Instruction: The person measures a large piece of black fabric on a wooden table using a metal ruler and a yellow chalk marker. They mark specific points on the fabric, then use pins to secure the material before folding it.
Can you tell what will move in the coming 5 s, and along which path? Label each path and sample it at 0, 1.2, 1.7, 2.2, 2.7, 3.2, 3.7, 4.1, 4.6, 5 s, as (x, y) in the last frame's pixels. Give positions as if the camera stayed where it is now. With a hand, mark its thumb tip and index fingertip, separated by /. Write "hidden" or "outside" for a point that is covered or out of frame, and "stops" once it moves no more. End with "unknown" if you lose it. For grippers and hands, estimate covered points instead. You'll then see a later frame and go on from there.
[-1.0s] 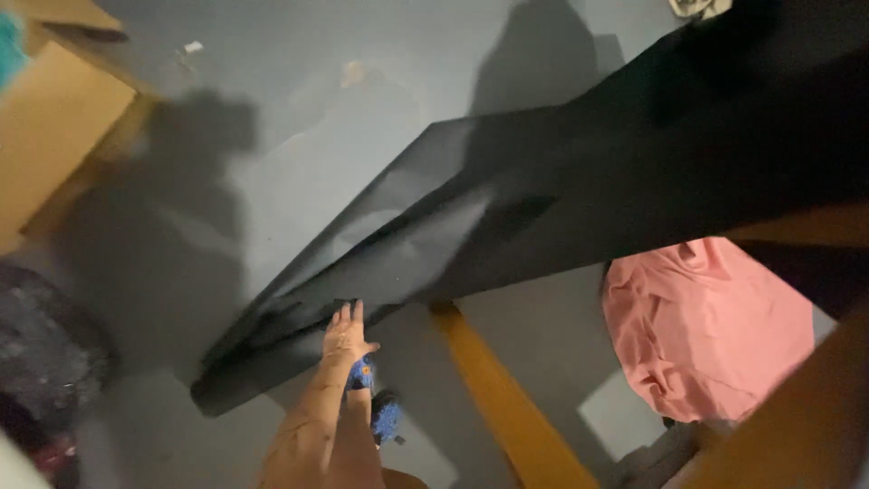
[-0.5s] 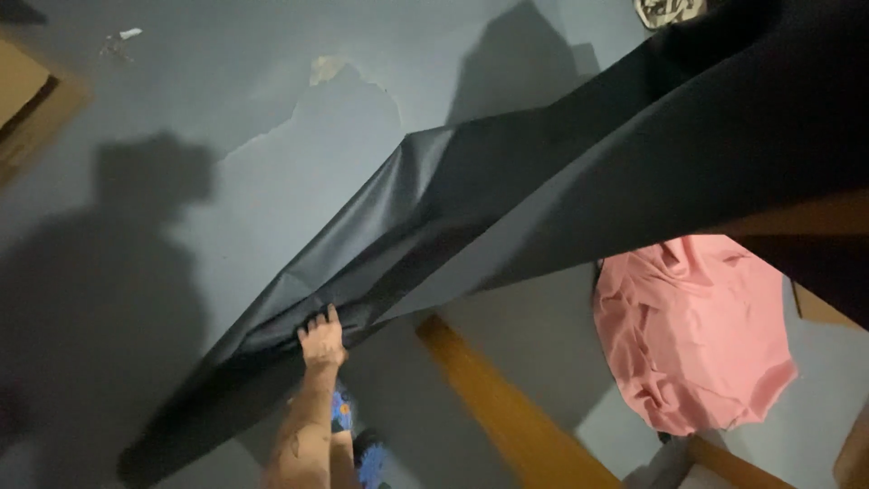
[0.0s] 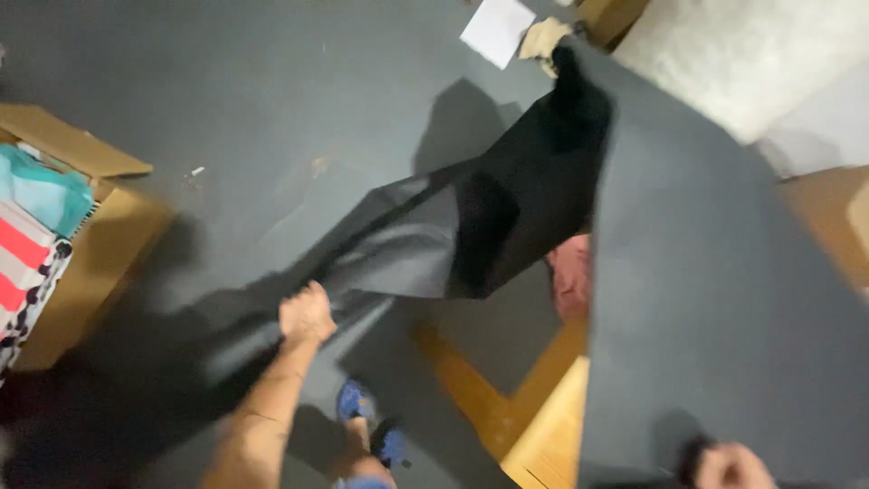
large black fabric: (638, 244) (780, 295) (750, 289) (718, 320) (731, 326) (821, 379) (850, 431) (817, 431) (746, 401) (692, 359)
left hand: (322, 318)/(310, 287) outside (681, 82)/(691, 73) (694, 168)/(687, 171) (694, 135)/(675, 136) (751, 171)/(789, 154) (745, 388)/(744, 341) (783, 397)/(792, 356) (659, 370)/(654, 324) (611, 303)/(579, 297)
right hand: (702, 451)/(708, 461) (667, 442)/(666, 459) (621, 430)/(624, 443) (624, 425)/(620, 439) (674, 409)/(661, 418) (682, 433)/(672, 438) outside outside outside outside

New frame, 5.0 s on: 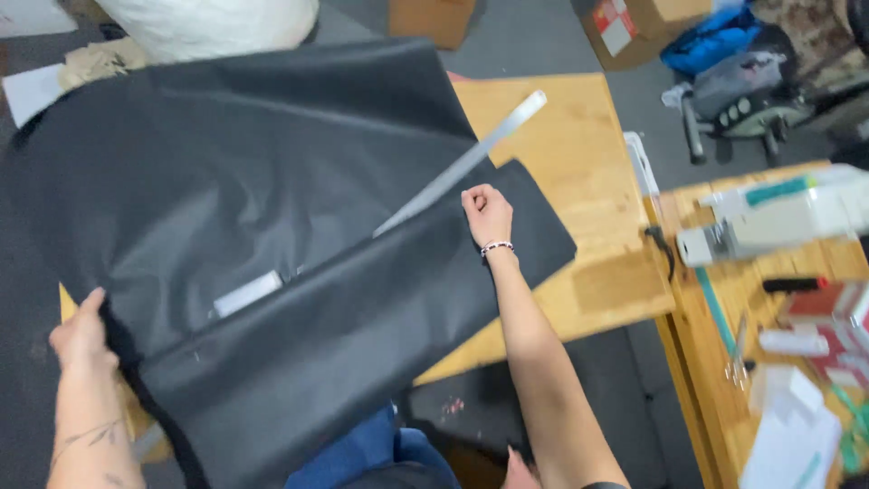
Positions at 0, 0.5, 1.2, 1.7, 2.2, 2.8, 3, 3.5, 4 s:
large black fabric: (278, 231) (290, 227) (385, 198) (387, 197) (376, 175) (392, 191) (393, 199) (384, 209) (384, 217)
long metal ruler: (414, 206) (414, 206) (414, 206) (414, 206) (414, 206) (414, 206) (414, 206) (414, 206) (425, 258)
small clear pin box: (247, 293) (247, 293) (247, 293) (247, 293) (247, 293) (247, 293) (247, 293) (247, 293) (323, 254)
left hand: (103, 292)/(89, 308) (74, 275)/(91, 280) (193, 172)/(189, 182) (183, 118)/(170, 124) (222, 117)/(218, 116) (394, 267)/(371, 239) (391, 288)/(372, 260) (392, 253)/(366, 274) (327, 264)/(323, 243)
right hand: (466, 199)/(467, 208) (456, 121)/(467, 125) (552, 128)/(553, 140) (533, 93)/(541, 98) (519, 103)/(525, 101) (459, 243)/(467, 224) (476, 267)/(477, 243) (462, 251)/(467, 242) (482, 241)/(481, 225)

